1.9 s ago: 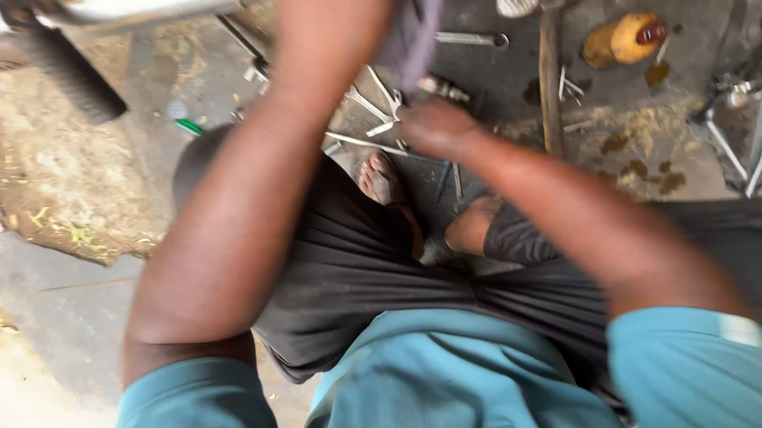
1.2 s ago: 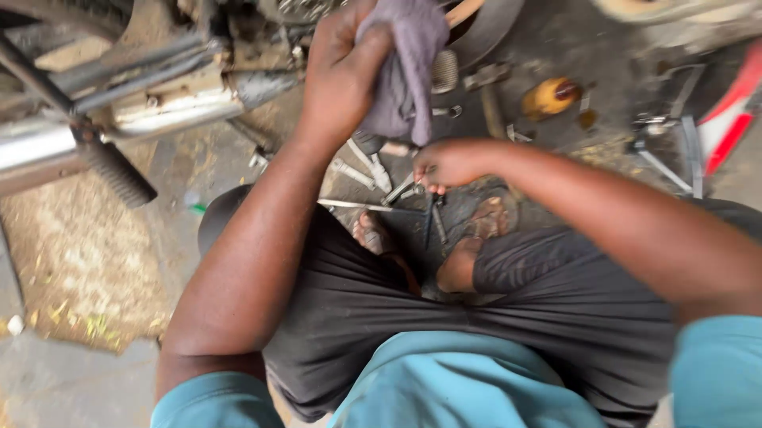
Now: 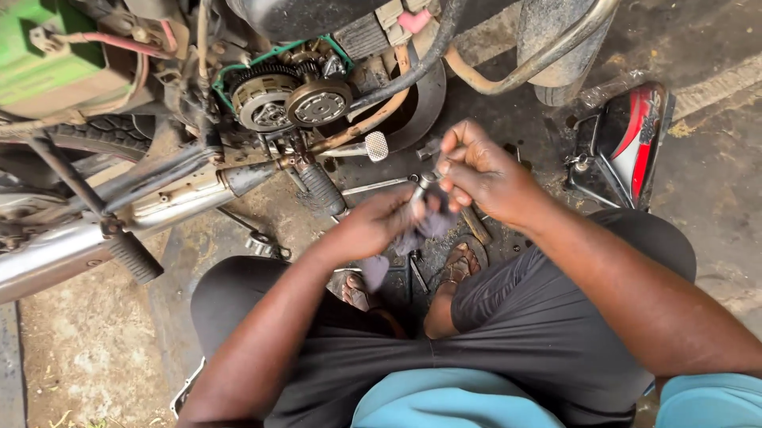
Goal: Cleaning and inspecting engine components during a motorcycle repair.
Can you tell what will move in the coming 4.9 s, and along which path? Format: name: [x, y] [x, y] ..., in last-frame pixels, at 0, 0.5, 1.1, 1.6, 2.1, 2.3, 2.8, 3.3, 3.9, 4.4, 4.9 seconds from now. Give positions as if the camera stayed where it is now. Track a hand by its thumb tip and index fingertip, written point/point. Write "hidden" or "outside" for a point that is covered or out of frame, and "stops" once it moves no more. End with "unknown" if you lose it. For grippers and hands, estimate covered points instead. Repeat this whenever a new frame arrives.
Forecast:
purple cloth rag: [411, 232] [428, 221] [420, 185] [442, 175] [452, 194] [407, 191] [518, 149] [426, 193] [447, 224] [411, 209] [482, 215]
small metal lever arm: [421, 190] [383, 166] [404, 157] [393, 152] hidden hidden hidden [394, 170] [407, 200] [387, 166] hidden
left hand: [417, 219]/[425, 194] [383, 166]/[398, 180] [411, 191]/[408, 181] [398, 172]/[394, 176] [387, 189]/[381, 173] [420, 194]/[424, 188] [422, 199]/[420, 167] [397, 182]/[408, 170] [416, 171]/[417, 180] [400, 166]/[400, 168] [349, 149]/[349, 162]
right hand: [442, 169]/[446, 152] [430, 204]/[435, 192] [408, 200]/[403, 169] [444, 169]/[439, 155] [444, 182]/[439, 156] [414, 201]/[396, 172] [477, 114]/[471, 124] [425, 195]/[423, 145] [421, 216]/[434, 178] [417, 210]/[428, 174] unknown

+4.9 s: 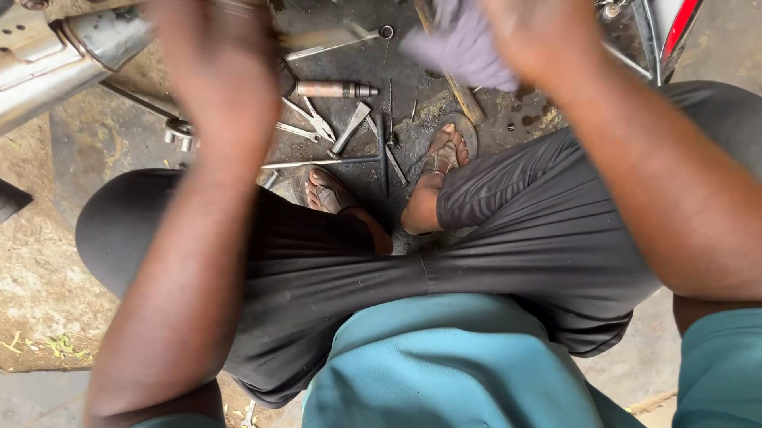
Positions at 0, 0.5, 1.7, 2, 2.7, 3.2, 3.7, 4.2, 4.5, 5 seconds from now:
purple cloth rag: [472, 87] [524, 87] [434, 46] [381, 30] [379, 46] [366, 31] [392, 79] [363, 50] [326, 8] [449, 96]
small metal bushing: hidden hidden hidden outside [361, 23] [357, 17] [374, 2] hidden hidden hidden
left hand: outside/[253, 8] outside/[281, 36] [406, 40]/[399, 53] [374, 28]/[379, 34] [372, 36]/[381, 33] [362, 17]/[372, 17] [359, 62]/[384, 47] [333, 47]/[334, 17] [281, 22]/outside [407, 140]/[386, 120]

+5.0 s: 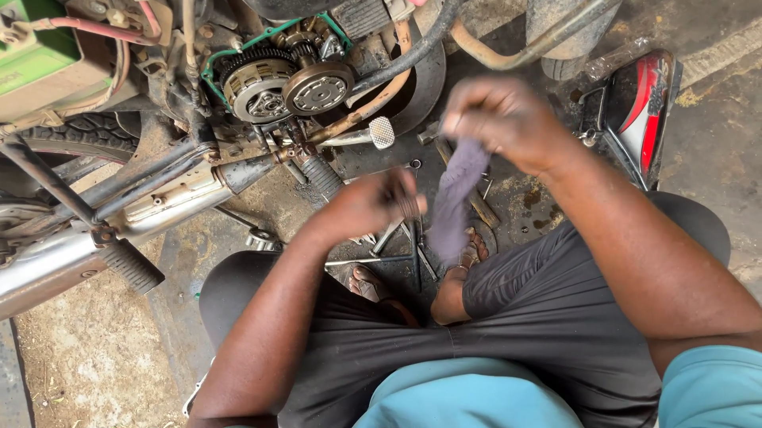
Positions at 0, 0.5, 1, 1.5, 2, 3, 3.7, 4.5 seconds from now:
purple cloth rag: [457, 196] [400, 203] [454, 144] [428, 189] [414, 199] [416, 195] [444, 199] [441, 191]
small metal bushing: hidden hidden hidden hidden hidden [402, 163] [420, 197] [404, 172]
left hand: [426, 228]/[409, 214] [418, 188]/[397, 175] [410, 194]/[400, 161] [419, 187]/[401, 168] [421, 174]/[411, 193] [389, 155]/[405, 164] [418, 180]/[421, 196] [400, 160]/[403, 179]
right hand: [453, 125]/[455, 128] [429, 168]/[442, 158] [452, 142]/[471, 137] [462, 127]/[478, 127] [436, 143]/[419, 124] [406, 167]/[401, 96] [442, 173]/[432, 164] [418, 171]/[414, 166]

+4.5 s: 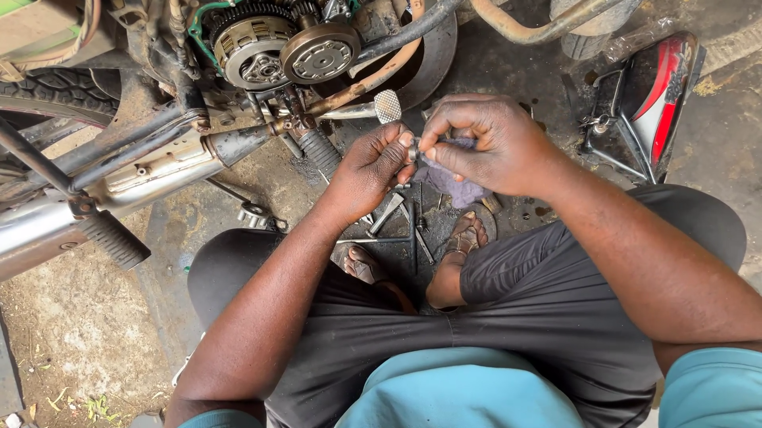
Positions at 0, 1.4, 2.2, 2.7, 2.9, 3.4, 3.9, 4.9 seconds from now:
purple cloth rag: [452, 174] [430, 192] [443, 182] [433, 180] [431, 160] [427, 170] [431, 146] [427, 139]
small metal bushing: [413, 152] [401, 142] [415, 126] [412, 143] [416, 139] [407, 145] [423, 132] [441, 109]
left hand: [410, 139]/[411, 159] [398, 128]/[395, 141] [410, 137]/[405, 122] [395, 132]/[385, 129] [373, 121]/[365, 120] [407, 137]/[392, 149] [357, 100]/[345, 128] [442, 162]/[414, 101]
right hand: [429, 151]/[426, 146] [409, 152]/[408, 142] [423, 137]/[424, 132] [416, 152]/[417, 141] [415, 153]/[418, 139] [402, 162]/[407, 142] [417, 145]/[426, 133] [433, 120]/[434, 107]

